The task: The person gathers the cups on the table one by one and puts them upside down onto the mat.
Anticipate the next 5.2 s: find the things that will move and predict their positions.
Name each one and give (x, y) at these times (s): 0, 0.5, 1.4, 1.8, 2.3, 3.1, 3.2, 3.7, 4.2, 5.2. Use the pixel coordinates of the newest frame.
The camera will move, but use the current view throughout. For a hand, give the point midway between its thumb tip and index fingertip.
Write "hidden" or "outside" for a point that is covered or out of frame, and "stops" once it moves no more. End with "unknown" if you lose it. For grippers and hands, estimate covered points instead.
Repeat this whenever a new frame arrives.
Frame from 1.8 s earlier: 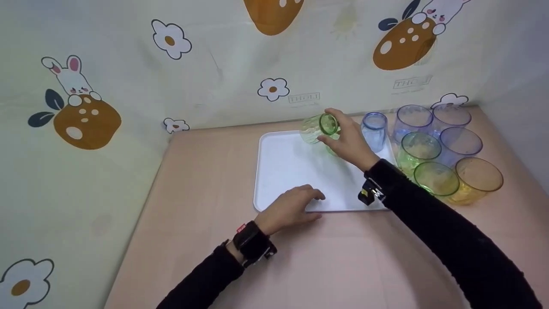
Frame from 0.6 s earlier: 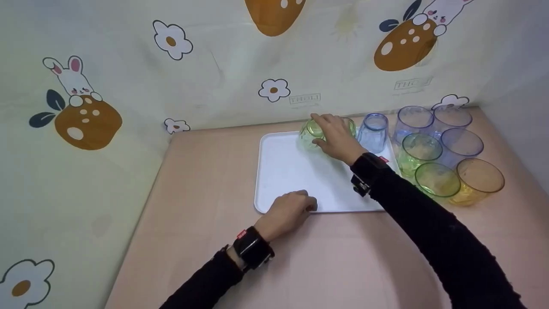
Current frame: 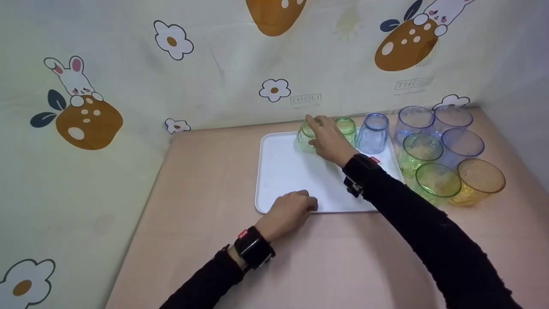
tall green cup: (434, 185) (434, 185) (434, 185) (434, 185) (434, 185) (434, 185) (434, 185) (435, 186) (433, 186) (418, 174)
right hand: (304, 131) (308, 133) (303, 133) (311, 144) (327, 157) (385, 156) (396, 158) (427, 182) (427, 188) (414, 172)

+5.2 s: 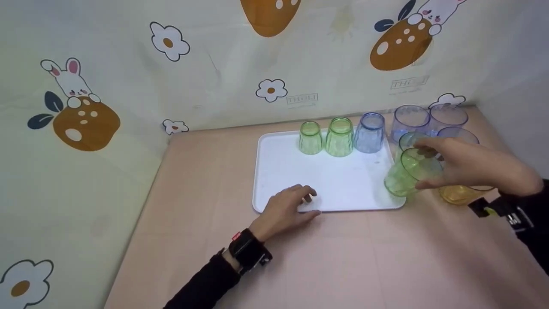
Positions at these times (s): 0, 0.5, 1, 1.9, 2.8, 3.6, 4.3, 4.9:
tall green cup: (412, 173) (376, 149) (341, 160) (332, 169) (310, 160) (276, 147) (277, 143) (279, 140)
left hand: (315, 208) (316, 180) (316, 164) (316, 171) (293, 160) (266, 144) (270, 135) (272, 133)
right hand: (409, 171) (382, 150) (357, 157) (346, 170) (363, 163) (391, 152) (398, 147) (396, 149)

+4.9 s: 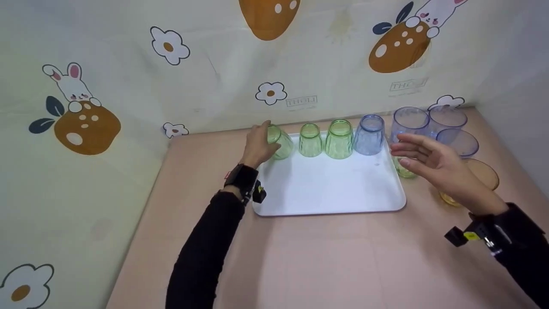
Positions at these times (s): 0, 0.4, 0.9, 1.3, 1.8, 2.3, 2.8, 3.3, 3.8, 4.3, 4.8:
yellow cup: (468, 184) (468, 184) (468, 184) (468, 184) (468, 184) (468, 184) (468, 184) (468, 184) (463, 182) (461, 183) (448, 176)
left hand: (272, 136) (274, 134) (276, 132) (278, 132) (279, 133) (273, 136) (265, 142) (273, 162) (291, 173) (296, 178) (294, 178)
right hand: (395, 151) (396, 151) (396, 152) (395, 153) (400, 150) (414, 145) (436, 139) (448, 144) (462, 175) (456, 178) (451, 167)

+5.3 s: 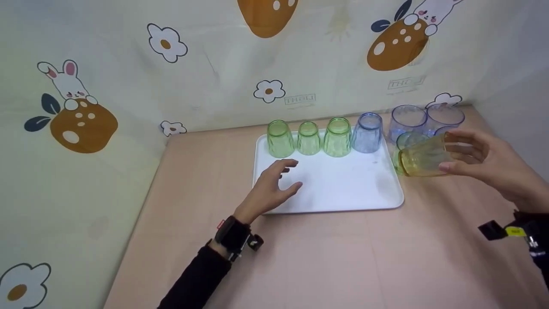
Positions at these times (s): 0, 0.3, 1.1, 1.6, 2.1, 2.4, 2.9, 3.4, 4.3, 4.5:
yellow cup: (428, 156) (411, 153) (379, 155) (363, 160) (353, 166) (353, 169) (351, 169) (342, 166) (299, 162) (290, 163)
blue cup: (449, 135) (449, 135) (449, 135) (449, 135) (449, 135) (449, 135) (449, 135) (449, 135) (449, 135) (453, 151)
left hand: (296, 176) (299, 172) (317, 166) (329, 162) (339, 164) (339, 167) (336, 167) (331, 164) (296, 159) (289, 159)
right hand: (438, 151) (426, 150) (393, 151) (377, 153) (366, 160) (365, 165) (379, 160) (438, 131) (452, 139) (452, 139)

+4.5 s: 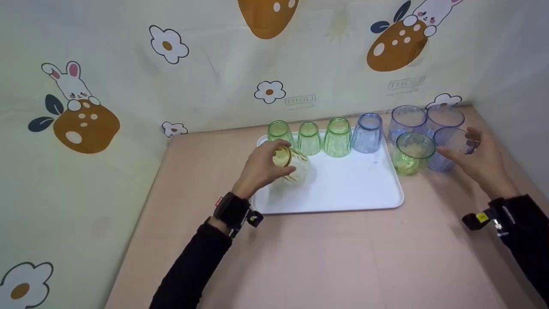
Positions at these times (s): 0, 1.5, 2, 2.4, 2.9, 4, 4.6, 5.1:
yellow cup: (290, 163) (271, 162) (271, 163) (272, 161) stops
blue cup: (449, 149) (456, 147) (460, 141) (466, 137) (480, 128) (450, 121) (428, 125) (406, 130)
left hand: (289, 159) (272, 158) (273, 157) (272, 153) (272, 146) (292, 156) (301, 160) (318, 160)
right hand: (452, 139) (458, 139) (464, 134) (471, 133) (493, 123) (467, 120) (440, 125) (418, 130)

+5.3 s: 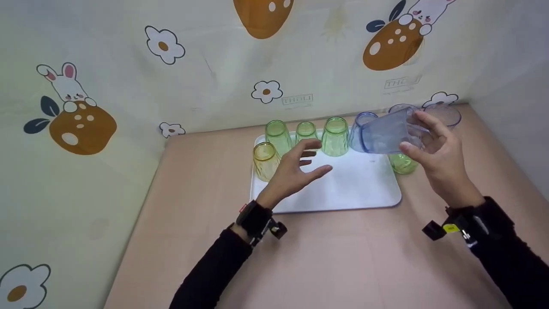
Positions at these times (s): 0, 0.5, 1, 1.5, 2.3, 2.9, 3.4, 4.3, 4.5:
blue cup: (390, 133) (365, 147) (353, 157) (348, 159) (318, 143) (309, 156) (303, 161) stops
left hand: (323, 157) (329, 147) (336, 154) (333, 155) (307, 142) (308, 154) (305, 155) stops
right hand: (405, 133) (381, 144) (366, 154) (363, 159) (405, 144) (428, 140) (433, 140) stops

